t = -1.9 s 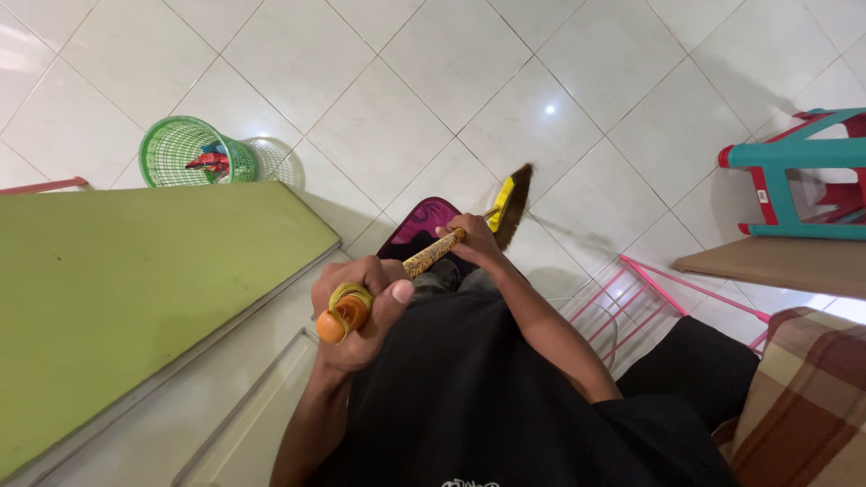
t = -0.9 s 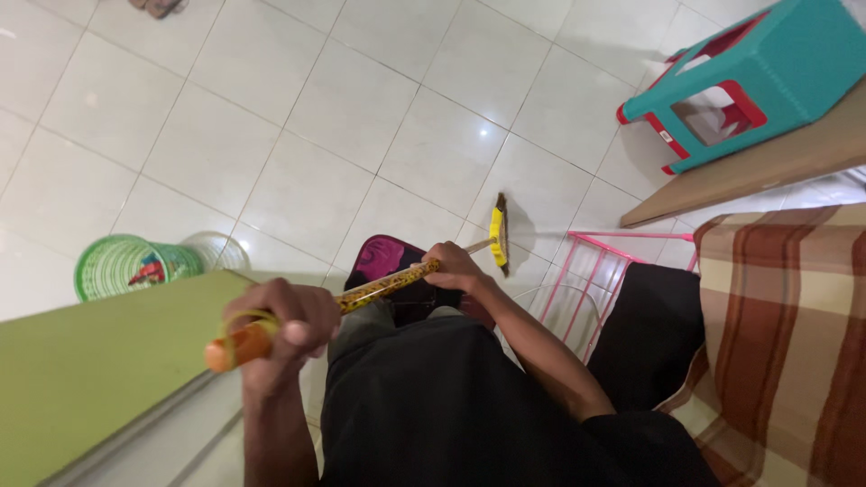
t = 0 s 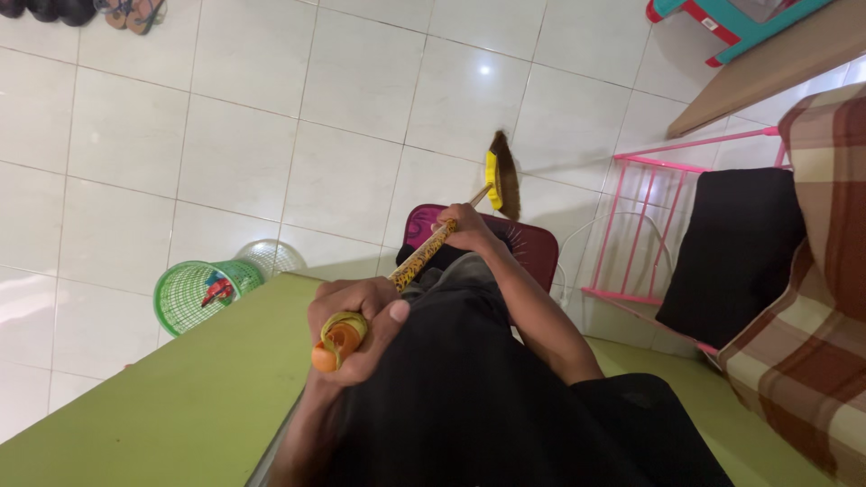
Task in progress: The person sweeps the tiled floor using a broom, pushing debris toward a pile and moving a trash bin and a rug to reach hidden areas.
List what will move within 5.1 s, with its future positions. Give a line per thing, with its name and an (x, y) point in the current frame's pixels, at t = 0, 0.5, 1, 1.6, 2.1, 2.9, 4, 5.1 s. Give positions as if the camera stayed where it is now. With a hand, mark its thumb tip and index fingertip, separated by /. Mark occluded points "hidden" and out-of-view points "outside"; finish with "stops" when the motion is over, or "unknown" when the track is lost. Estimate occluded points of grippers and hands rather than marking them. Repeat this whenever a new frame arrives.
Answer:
broom with yellow head and patterned handle: (429, 249) (408, 251) (446, 230) (483, 224) (440, 240) (392, 250) (390, 226) (301, 231)
left hand: (402, 303)/(367, 329) (381, 318)/(341, 345) (400, 300)/(364, 329) (486, 264)/(464, 301) (430, 290)/(403, 326) (310, 344)/(291, 366) (307, 233)/(296, 269) (117, 288)/(111, 319)
right hand: (433, 229)/(453, 230) (410, 228)/(428, 232) (464, 214)/(470, 209) (480, 211)/(486, 206) (436, 222)/(453, 219) (409, 224)/(430, 227) (409, 216)/(426, 216) (346, 213)/(375, 214)

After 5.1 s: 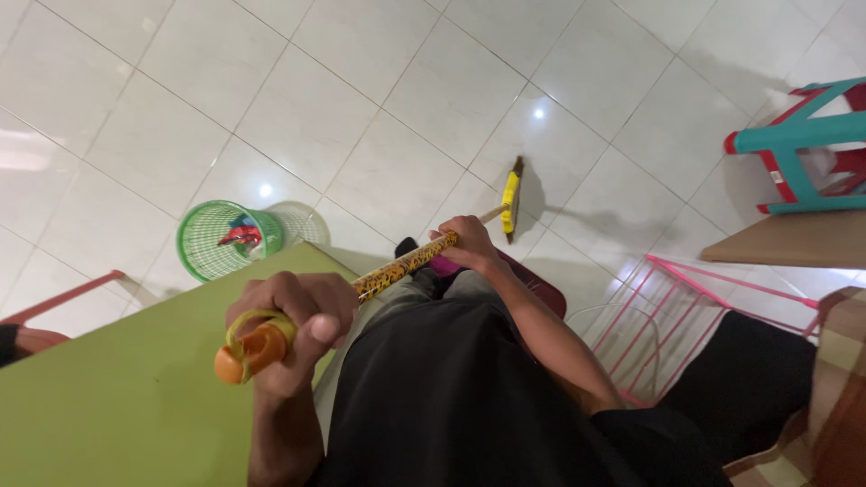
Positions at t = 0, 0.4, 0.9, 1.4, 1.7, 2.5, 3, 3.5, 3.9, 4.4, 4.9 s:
broom with yellow head and patterned handle: (417, 258) (498, 269) (467, 276) (406, 275) (387, 282) (472, 278) (426, 238) (380, 221) (385, 234) (499, 241) (472, 251)
left hand: (328, 303)/(302, 323) (478, 330)/(448, 345) (454, 337)/(423, 367) (356, 332)/(325, 368) (313, 354)/(286, 382) (430, 292)/(415, 329) (369, 232)/(352, 272) (306, 220)/(282, 260) (271, 254)/(263, 289) (497, 323)/(466, 332) (459, 307)/(433, 342)
right hand: (429, 236)/(454, 247) (505, 249)/(520, 246) (468, 256)/(484, 252) (420, 254)/(434, 248) (409, 253)/(430, 254) (466, 261)/(488, 265) (432, 230)/(448, 237) (392, 210)/(412, 218) (401, 215)/(433, 227) (509, 223)/(513, 216) (473, 232)/(479, 227)

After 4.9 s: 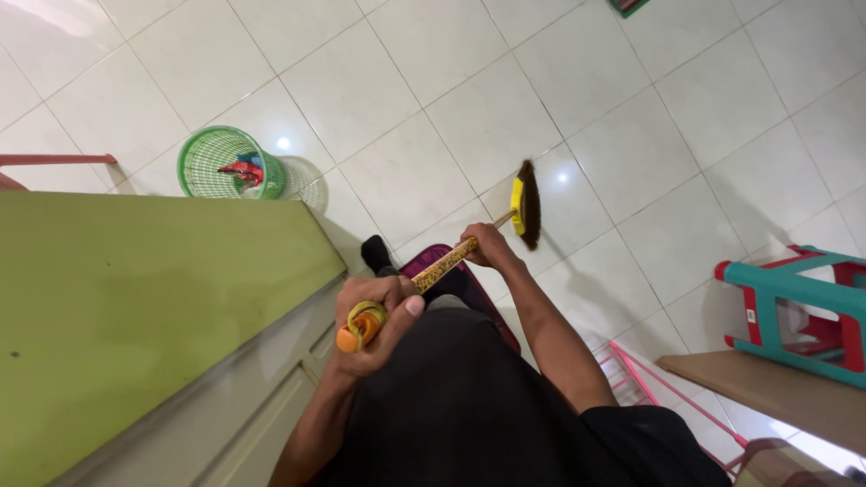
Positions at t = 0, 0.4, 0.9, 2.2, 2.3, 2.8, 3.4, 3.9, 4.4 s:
broom with yellow head and patterned handle: (449, 261) (403, 243) (370, 246) (375, 200) (364, 194) (343, 172) (402, 236) (544, 309) (601, 291)
left hand: (415, 296)/(378, 320) (350, 266)/(308, 292) (318, 287)/(274, 311) (303, 157)/(268, 187) (290, 150)/(253, 177) (273, 150)/(228, 165) (331, 270)/(313, 287) (549, 357)/(520, 354) (628, 294)/(596, 301)
right hand: (458, 249)/(466, 247) (418, 233)/(435, 238) (387, 235)/(404, 238) (394, 202)/(411, 217) (385, 194)/(404, 212) (364, 170)/(384, 190) (400, 218)/(436, 239) (510, 289)/(531, 301) (590, 294)/(597, 295)

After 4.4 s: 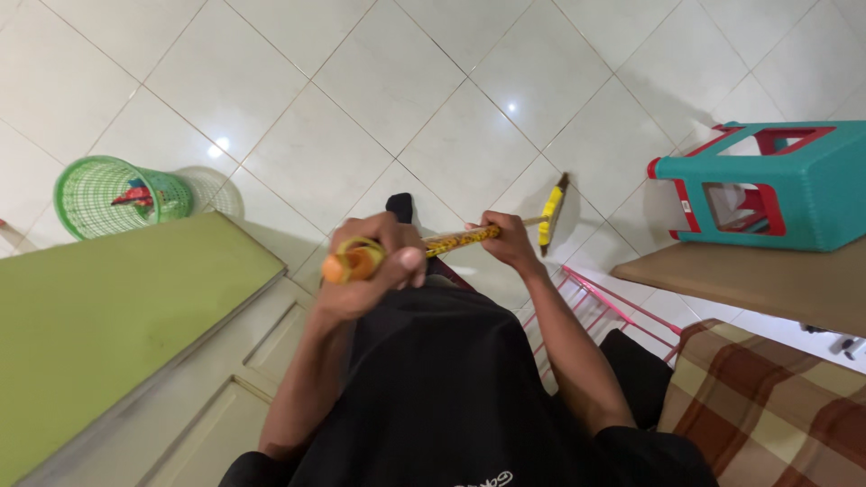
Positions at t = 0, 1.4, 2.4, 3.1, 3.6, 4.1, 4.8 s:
broom with yellow head and patterned handle: (460, 239) (580, 217) (602, 250) (571, 247) (643, 242) (662, 232) (614, 215)
left hand: (411, 252)/(388, 267) (586, 213)/(564, 233) (660, 279)/(621, 300) (615, 292)/(578, 311) (705, 269)/(671, 280) (776, 251)/(723, 280) (740, 258)/(679, 281)
right hand: (484, 237)/(491, 236) (558, 208)/(580, 216) (565, 232)/(577, 234) (535, 222)/(549, 230) (597, 223)/(626, 233) (595, 220)/(618, 229) (553, 192)/(577, 200)

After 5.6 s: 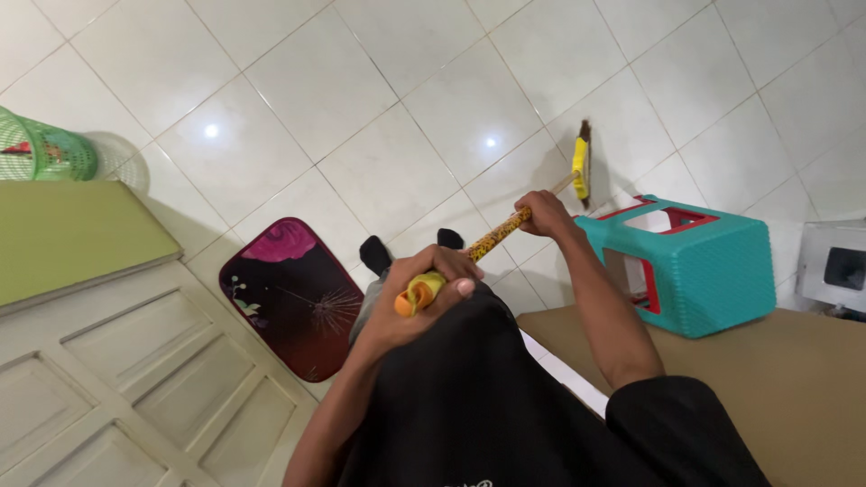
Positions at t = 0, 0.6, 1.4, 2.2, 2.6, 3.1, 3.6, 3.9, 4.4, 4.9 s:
broom with yellow head and patterned handle: (497, 235) (517, 231) (444, 242) (498, 228) (469, 238) (429, 241) (493, 205) (522, 194) (475, 204) (413, 209)
left hand: (469, 286)/(452, 289) (518, 269)/(502, 281) (416, 310)/(389, 317) (508, 277)/(489, 295) (477, 290)/(460, 311) (405, 293)/(383, 316) (446, 212)/(434, 229) (514, 174)/(493, 200) (465, 201)/(435, 235) (366, 227)/(339, 252)
right hand: (520, 223)/(522, 216) (510, 216)/(521, 216) (460, 212)/(464, 206) (506, 207)/(499, 198) (477, 214)/(466, 208) (434, 211)/(443, 205) (489, 192)/(516, 201) (506, 188)/(529, 200) (460, 189)/(481, 205) (413, 187)/(434, 205)

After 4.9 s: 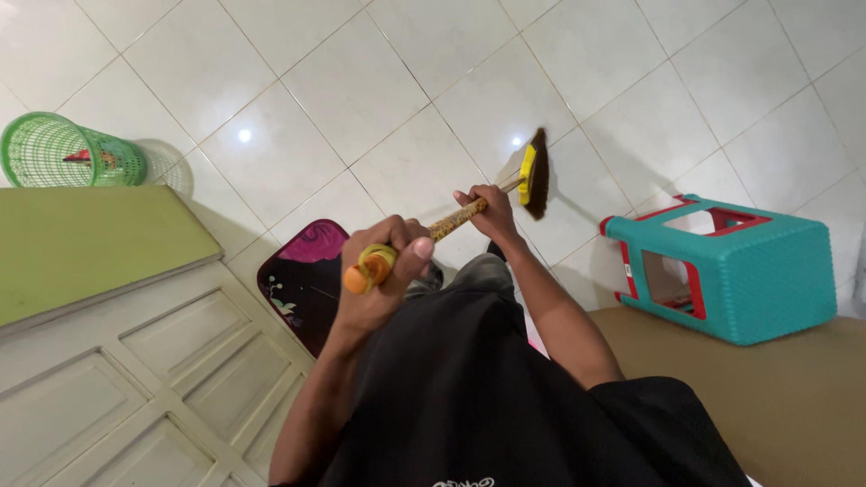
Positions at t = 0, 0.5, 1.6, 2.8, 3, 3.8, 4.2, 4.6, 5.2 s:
broom with yellow head and patterned handle: (459, 218) (496, 236) (447, 212) (474, 244) (459, 224) (390, 165) (405, 177) (544, 178) (546, 160)
left hand: (426, 240)/(397, 264) (443, 230)/(422, 252) (425, 220)/(383, 247) (455, 216)/(424, 245) (431, 192)/(401, 222) (343, 172)/(297, 176) (330, 223)/(280, 207) (547, 194)/(503, 201) (583, 165)/(533, 183)
right hand: (453, 193)/(474, 211) (492, 224)/(517, 236) (444, 195)/(462, 210) (478, 240)/(483, 241) (465, 231)/(469, 229) (396, 164)/(410, 174) (414, 168)/(436, 178) (533, 174)/(554, 176) (521, 162)/(534, 164)

